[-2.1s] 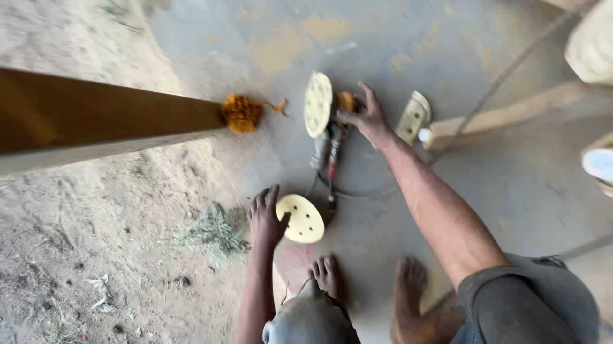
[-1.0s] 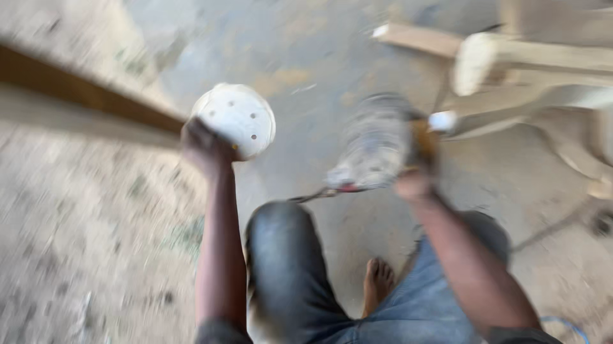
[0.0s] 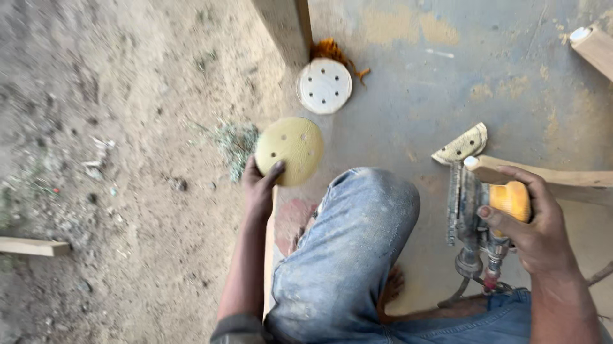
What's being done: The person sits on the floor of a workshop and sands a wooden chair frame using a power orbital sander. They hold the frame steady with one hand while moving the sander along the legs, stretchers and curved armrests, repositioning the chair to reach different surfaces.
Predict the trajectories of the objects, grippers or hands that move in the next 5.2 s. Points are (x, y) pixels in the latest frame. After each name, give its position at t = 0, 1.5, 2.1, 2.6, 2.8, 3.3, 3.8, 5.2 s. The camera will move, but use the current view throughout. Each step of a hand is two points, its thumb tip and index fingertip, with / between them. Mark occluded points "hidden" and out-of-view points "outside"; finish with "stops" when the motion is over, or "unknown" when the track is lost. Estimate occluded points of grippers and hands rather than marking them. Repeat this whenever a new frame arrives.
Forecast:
orange orbital sander with air hose: (487, 204) (503, 244) (488, 229) (486, 222) (485, 220) (553, 218) (552, 229) outside
yellow sanding disc with grey back: (289, 151) (406, 181) (420, 180) (420, 181) (421, 181) (482, 175) (457, 178) outside
left hand: (279, 164)/(268, 152) (384, 193)/(398, 152) (386, 193)/(405, 155) (390, 203)/(413, 166) (382, 203)/(413, 167) (245, 161)/(312, 163) (386, 210)/(430, 154) (386, 156)/(377, 119)
right hand: (485, 213)/(501, 175) (460, 269)/(553, 238) (447, 256)/(536, 227) (446, 250)/(532, 220) (446, 249)/(532, 220) (508, 237)/outside (514, 247)/outside outside

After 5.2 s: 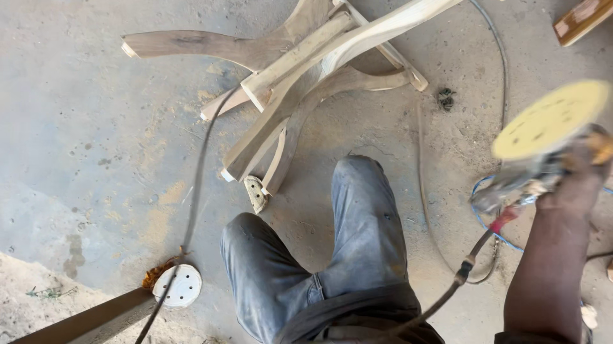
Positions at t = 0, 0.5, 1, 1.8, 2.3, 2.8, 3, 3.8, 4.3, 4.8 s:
orange orbital sander with air hose: (565, 151) (402, 66) (347, 76) (387, 53) (387, 60) (348, 66) (331, 75) (378, 57) (327, 83) (302, 130)
yellow sanding disc with grey back: (551, 119) (388, 58) (342, 65) (380, 48) (383, 53) (332, 64) (314, 75) (361, 60) (314, 79) (281, 130)
left hand: (215, 279)/(189, 278) (282, 268)/(275, 238) (258, 175)/(234, 155) (269, 177)/(234, 176) (268, 173)/(233, 170) (269, 175)/(236, 172) (271, 173)/(236, 170) (269, 151)/(242, 147) (267, 152)/(239, 147) (200, 150)/(207, 137)
right hand: (584, 139)/(598, 130) (389, 83)/(420, 49) (341, 97)/(349, 61) (366, 67)/(387, 40) (370, 76)/(389, 46) (337, 77)/(363, 43) (332, 91)/(347, 55) (368, 66)/(381, 40) (329, 102)/(332, 65) (303, 148)/(308, 108)

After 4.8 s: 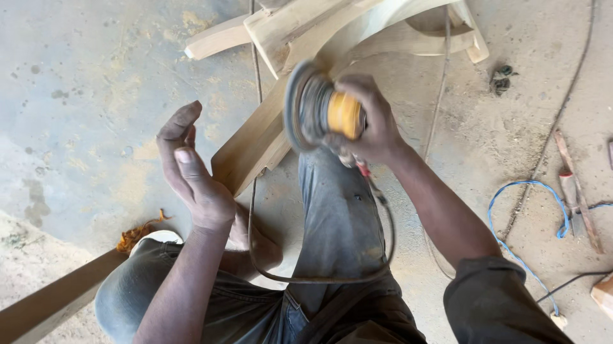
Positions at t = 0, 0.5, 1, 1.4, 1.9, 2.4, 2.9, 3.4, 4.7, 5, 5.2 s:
orange orbital sander with air hose: (328, 110) (345, 60) (340, 52) (303, 116) (323, 106) (297, 151) (254, 201) (292, 156) (302, 132) (269, 183) (315, 120)
yellow sanding disc with grey back: (299, 105) (314, 54) (312, 52) (273, 108) (293, 102) (265, 139) (228, 185) (272, 140) (273, 127) (244, 171) (291, 115)
left hand: (178, 149)/(191, 115) (120, 170)/(162, 122) (141, 176)/(161, 115) (129, 318)/(115, 223) (188, 312)/(189, 245) (181, 310)/(179, 255) outside/(247, 316) (372, 204)/(301, 174) (365, 193)/(323, 152) (337, 232)/(298, 204) (372, 171)/(351, 130)
right hand: (324, 133)/(343, 81) (331, 82)/(376, 26) (327, 70)/(355, 16) (299, 145)/(317, 87) (315, 130)/(337, 72) (297, 174)/(302, 147) (266, 227)/(257, 207) (298, 162)/(300, 134) (300, 142)/(319, 108) (291, 203)/(294, 172) (348, 137)/(358, 110)

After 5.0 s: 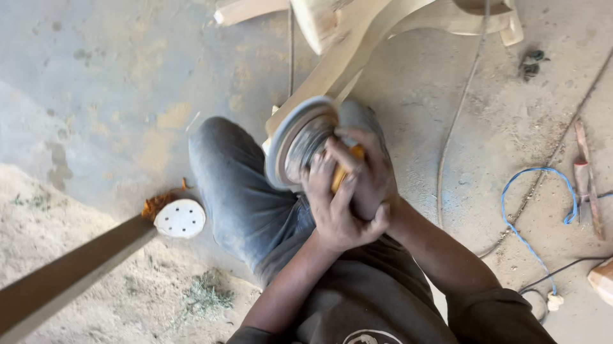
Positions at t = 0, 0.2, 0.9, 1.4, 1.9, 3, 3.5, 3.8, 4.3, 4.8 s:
orange orbital sander with air hose: (318, 153) (357, 94) (329, 137) (381, 31) (324, 139) (389, 66) (357, 104) outside outside outside
yellow sanding disc with grey back: (293, 140) (333, 87) (307, 121) (345, 29) (299, 119) (366, 51) (334, 89) outside outside outside
left hand: (381, 204)/(349, 174) (413, 147)/(399, 104) (401, 181)/(385, 141) (356, 220)/(346, 196) (295, 253)/(288, 240) (296, 254)/(298, 241) (293, 246)/(295, 234) (297, 219)/(299, 212) (307, 130)/(287, 116) (281, 148)/(266, 135)
right hand: (336, 174)/(344, 143) (386, 114)/(397, 87) (320, 183)/(331, 138) (376, 45)/(401, 12) (310, 166)/(329, 132) (363, 89)/(411, 49) (341, 128)/(376, 80) (470, 9)/outside (504, 22)/outside (472, 14)/outside

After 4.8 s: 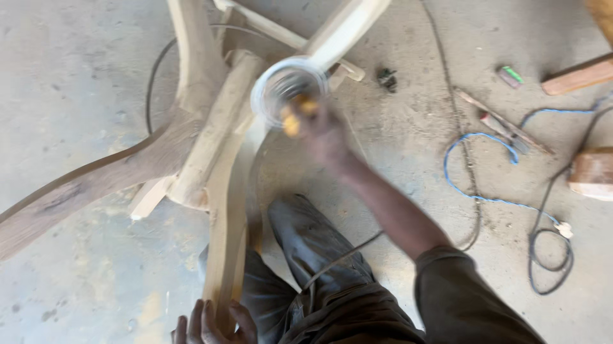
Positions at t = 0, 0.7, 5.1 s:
orange orbital sander with air hose: (295, 101) (365, 52) (372, 25)
yellow sanding disc with grey back: (287, 90) (353, 41) (345, 24)
right hand: (298, 109)/(292, 88) (352, 68)/(376, 34) (364, 38)/(401, 2)

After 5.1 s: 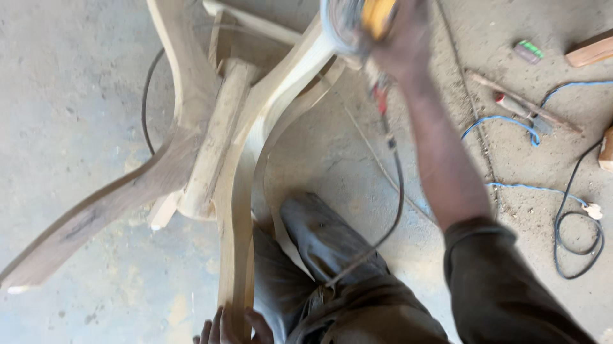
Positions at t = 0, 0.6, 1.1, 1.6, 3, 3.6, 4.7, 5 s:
orange orbital sander with air hose: (364, 15) (285, 116) (302, 74) (256, 153) (320, 60) (309, 85) (253, 185) (247, 342)
yellow sanding disc with grey back: (335, 17) (274, 106) (292, 63) (240, 148) (311, 48) (302, 75) (235, 197) outside
right hand: (358, 29)/outside (283, 138)/(278, 111) (295, 94)/(301, 60) (262, 169)/(254, 138) (319, 79)/(328, 41) (306, 99)/(305, 73) (267, 209)/(245, 163) (276, 338)/outside

